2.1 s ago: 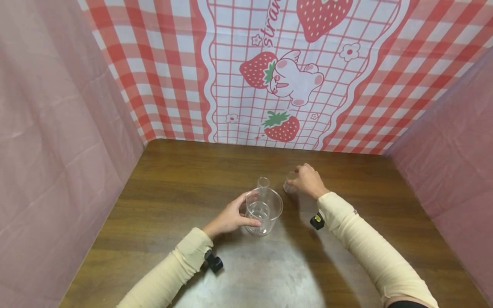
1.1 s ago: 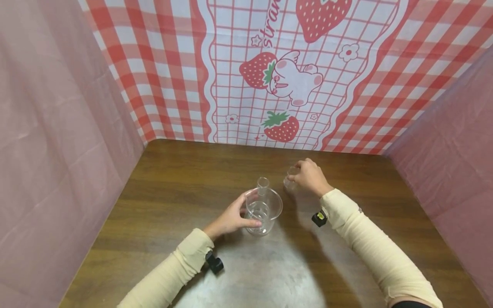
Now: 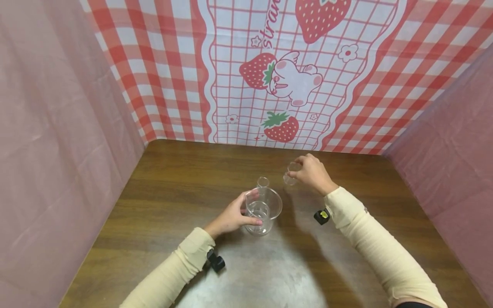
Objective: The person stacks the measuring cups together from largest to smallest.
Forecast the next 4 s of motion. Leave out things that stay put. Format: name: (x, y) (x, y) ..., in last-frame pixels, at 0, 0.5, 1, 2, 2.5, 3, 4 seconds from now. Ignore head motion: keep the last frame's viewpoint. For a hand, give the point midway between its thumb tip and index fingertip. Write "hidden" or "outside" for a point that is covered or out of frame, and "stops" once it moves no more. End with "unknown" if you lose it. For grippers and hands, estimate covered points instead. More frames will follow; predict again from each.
medium clear glass measuring cup: (293, 174) (293, 173) (292, 172) (287, 173) (284, 175) (280, 178) (271, 187)
right hand: (296, 168) (296, 167) (295, 167) (289, 168) (285, 171) (281, 175) (272, 185)

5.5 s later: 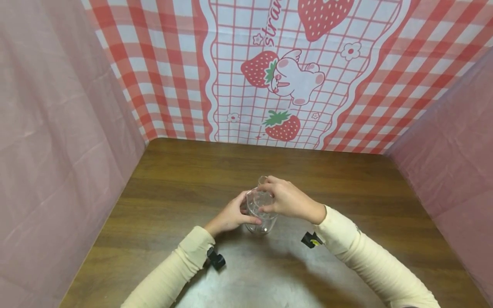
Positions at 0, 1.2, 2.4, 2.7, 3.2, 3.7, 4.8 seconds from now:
medium clear glass measuring cup: (263, 203) (262, 209) (262, 212) (262, 212) (262, 215) stops

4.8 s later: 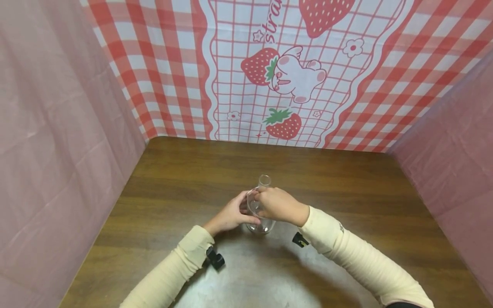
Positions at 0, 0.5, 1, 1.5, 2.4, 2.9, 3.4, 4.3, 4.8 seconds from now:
right hand: (261, 208) (258, 206) (258, 203) (260, 195) (264, 187) (268, 182) (270, 179) (269, 175) (269, 175)

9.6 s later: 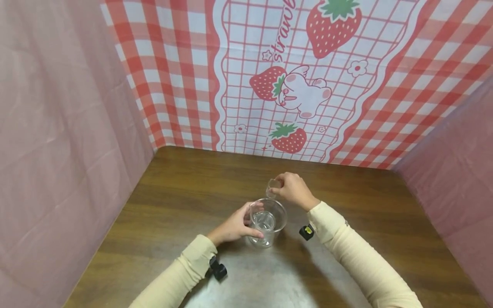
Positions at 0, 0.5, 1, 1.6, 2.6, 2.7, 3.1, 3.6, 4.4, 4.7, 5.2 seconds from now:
small clear glass measuring cup: (273, 188) (273, 185) (273, 183) (273, 184) (270, 193) (268, 195) (268, 202) (267, 209) (266, 217) (264, 219) (263, 222)
right hand: (276, 186) (277, 183) (276, 182) (277, 182) (274, 192) (274, 194) (272, 202) (269, 208) (267, 213) (266, 216) (266, 217)

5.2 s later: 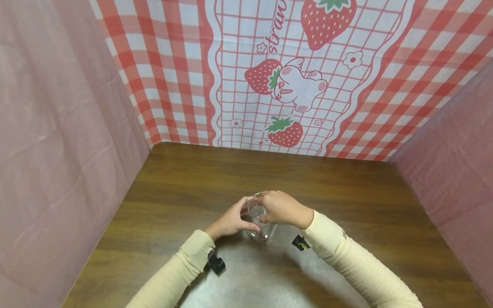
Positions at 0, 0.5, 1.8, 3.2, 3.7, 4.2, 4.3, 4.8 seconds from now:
right hand: (263, 212) (264, 213) (260, 213) (269, 199) (273, 200) (279, 204) (280, 205) (278, 215)

